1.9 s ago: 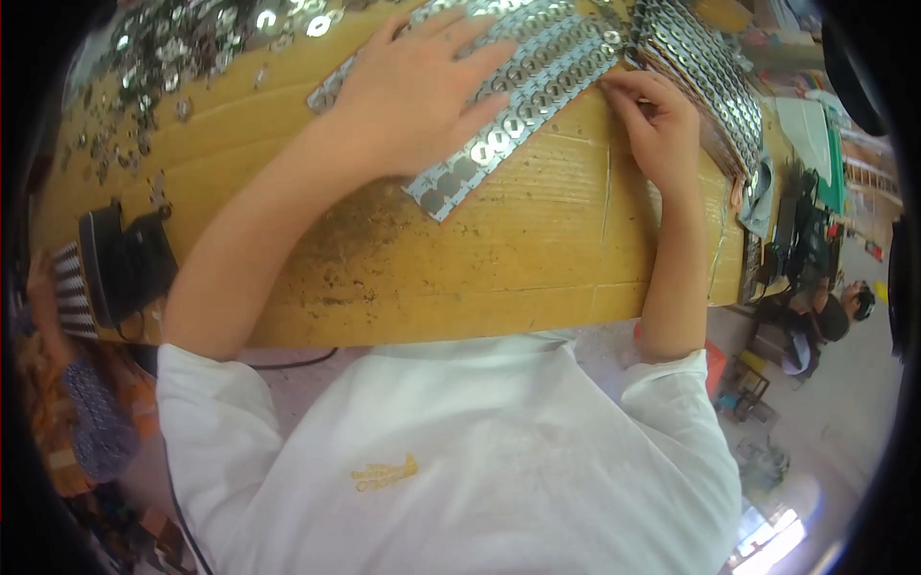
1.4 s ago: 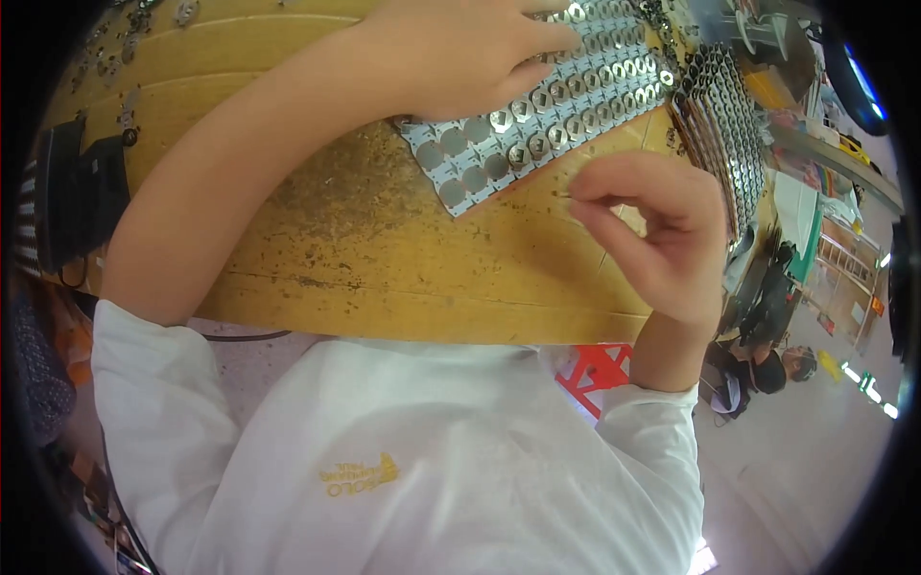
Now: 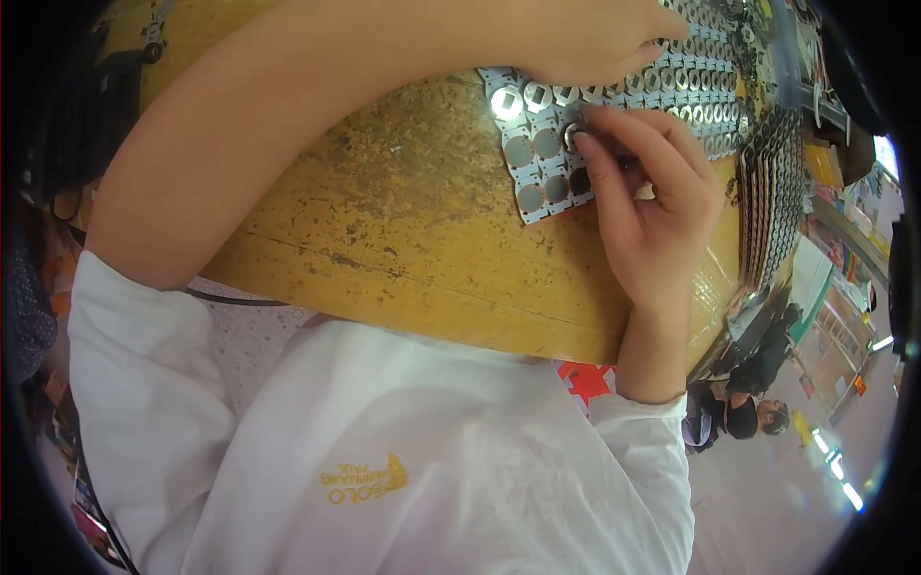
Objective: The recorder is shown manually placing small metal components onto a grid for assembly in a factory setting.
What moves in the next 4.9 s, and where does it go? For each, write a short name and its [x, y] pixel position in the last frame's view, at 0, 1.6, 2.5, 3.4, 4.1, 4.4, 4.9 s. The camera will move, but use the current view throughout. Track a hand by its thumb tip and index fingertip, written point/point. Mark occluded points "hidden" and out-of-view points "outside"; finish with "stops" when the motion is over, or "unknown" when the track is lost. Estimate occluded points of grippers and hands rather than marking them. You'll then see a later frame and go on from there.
small round metal disc: hidden [738, 175] [686, 116] [659, 102] [672, 100] [660, 109] [676, 104]
left hand: [663, 52]/[655, 25] [634, 42]/[661, 24] [666, 87]/[686, 77] [654, 108]/[696, 107] [648, 101]/[671, 86] [648, 121]/[657, 105] [661, 103]/[668, 87]
right hand: [590, 141]/[595, 121] [733, 188]/[738, 183] [685, 137]/[701, 117] [665, 121]/[646, 109] [686, 116]/[668, 114] [673, 128]/[694, 98] [670, 125]/[674, 99]

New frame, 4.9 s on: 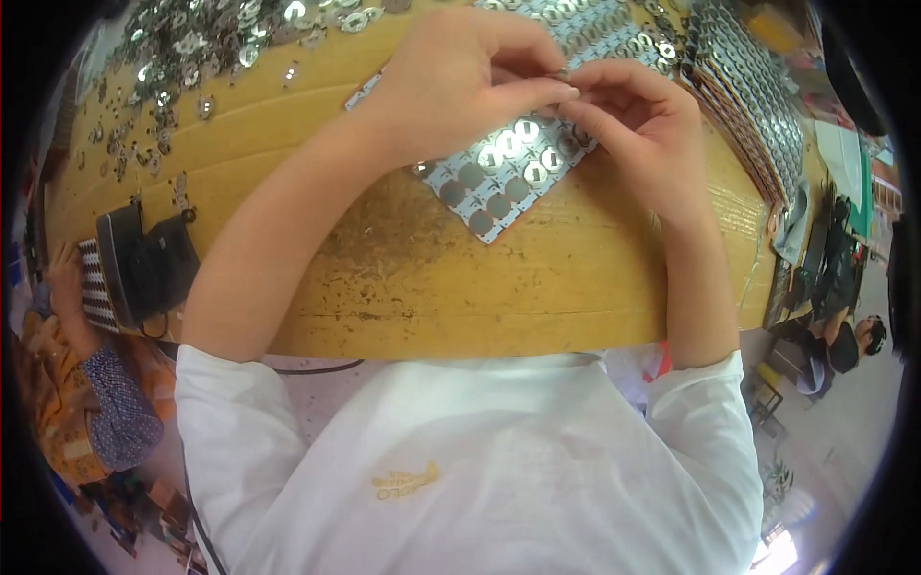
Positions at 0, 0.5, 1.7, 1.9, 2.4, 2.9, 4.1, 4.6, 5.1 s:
small round metal disc: [567, 83] [578, 78] [528, 198] [521, 205] stops
small round metal disc: hidden hidden hidden hidden hidden [585, 85] [611, 109] [510, 224] [509, 227]
left hand: [552, 92]/[553, 74] [569, 82]/[566, 77] [584, 74]/[562, 66] [576, 76]/[556, 68] [580, 74]/[555, 72] [576, 95]/[577, 82] [574, 107]/[619, 55] [560, 119]/[566, 87] [565, 125]/[575, 87]
right hand: [572, 105]/[566, 79] [582, 93]/[588, 43] [558, 208]/[560, 196] [551, 203]/[544, 186] [554, 204]/[544, 187] [552, 195]/[535, 189] [614, 127]/[620, 102] [536, 228]/[528, 216] [533, 220]/[525, 204]

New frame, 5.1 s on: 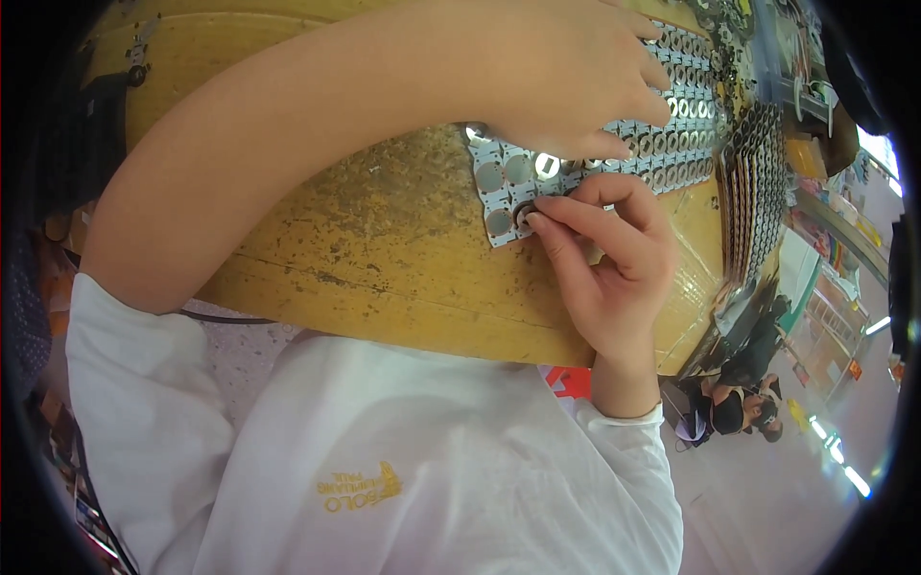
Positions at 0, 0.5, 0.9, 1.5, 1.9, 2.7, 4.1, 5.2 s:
small round metal disc: hidden hidden hidden hidden [726, 202] [632, 195] [523, 168] [505, 221]
left hand: [623, 143]/[642, 112] [604, 107]/[660, 104] [598, 128]/[644, 105] [601, 130]/[641, 101] [600, 128]/[639, 101] [605, 129]/[642, 101] [616, 103]/[625, 101] [606, 99]/[620, 97]
right hand: [549, 219]/[556, 201] [540, 205]/[547, 189] [719, 216]/[729, 207] [713, 201]/[717, 197] [720, 206]/[731, 195] [640, 207]/[649, 196] [542, 189]/[547, 172] [530, 246]/[536, 232]

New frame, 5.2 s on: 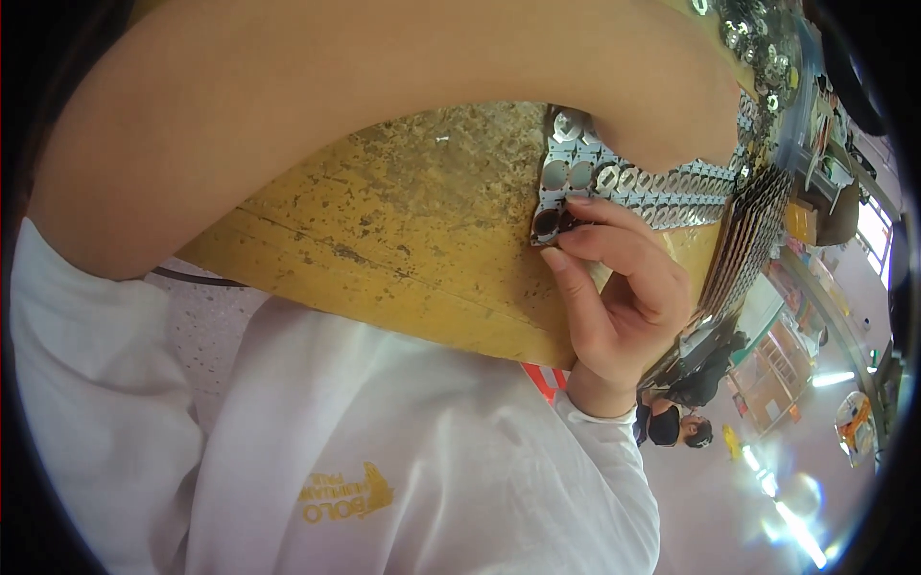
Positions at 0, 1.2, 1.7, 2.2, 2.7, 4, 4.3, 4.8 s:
small round metal disc: hidden hidden [740, 156] [762, 189] [719, 202] [576, 186] [583, 189] [585, 183]
left hand: [657, 127]/[667, 128] [654, 142]/[677, 139] [654, 139]/[674, 138] [655, 138]/[677, 140] [659, 140]/[678, 137] [669, 142]/[661, 139] [665, 143]/[679, 135] [656, 144]/[678, 139]
right hand: [557, 251]/[572, 240] [694, 215]/[707, 205] [736, 158]/[746, 160] [752, 198]/[761, 171] [707, 209]/[722, 202] [585, 188]/[599, 169] [589, 194]/[596, 173] [756, 190]/[766, 179]

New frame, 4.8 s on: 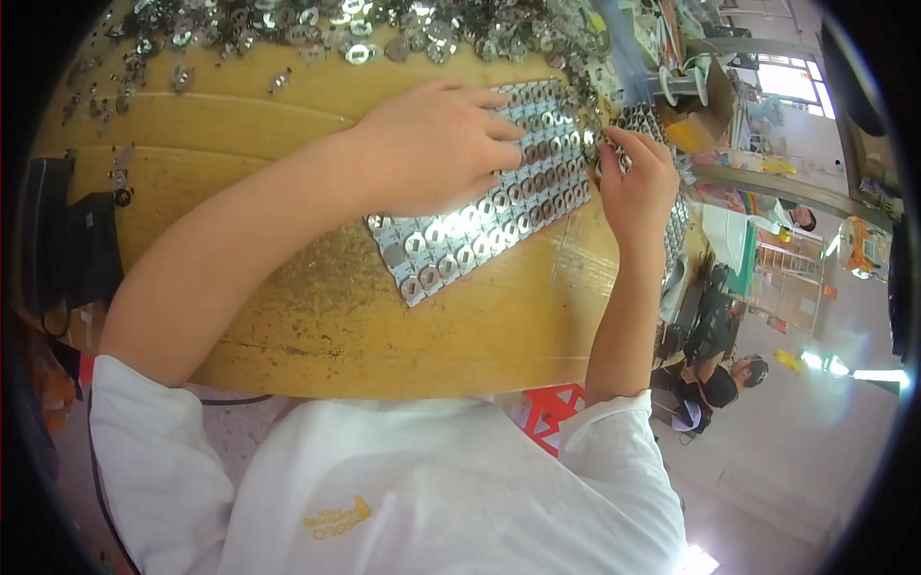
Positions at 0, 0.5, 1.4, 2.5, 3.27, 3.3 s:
small round metal disc: [600, 137] [588, 140] [533, 153] [581, 163] [411, 255] [409, 256]
left hand: [486, 176]/[503, 160] [487, 175]/[504, 159] [505, 162]/[505, 148] [525, 88]/[517, 74] [529, 115]/[518, 108] [529, 117]/[519, 110]
right hand: [609, 146]/[611, 131] [596, 146]/[599, 144] [539, 161]/[539, 156] [574, 174]/[593, 133] [444, 263]/[435, 249] [441, 264]/[431, 251]

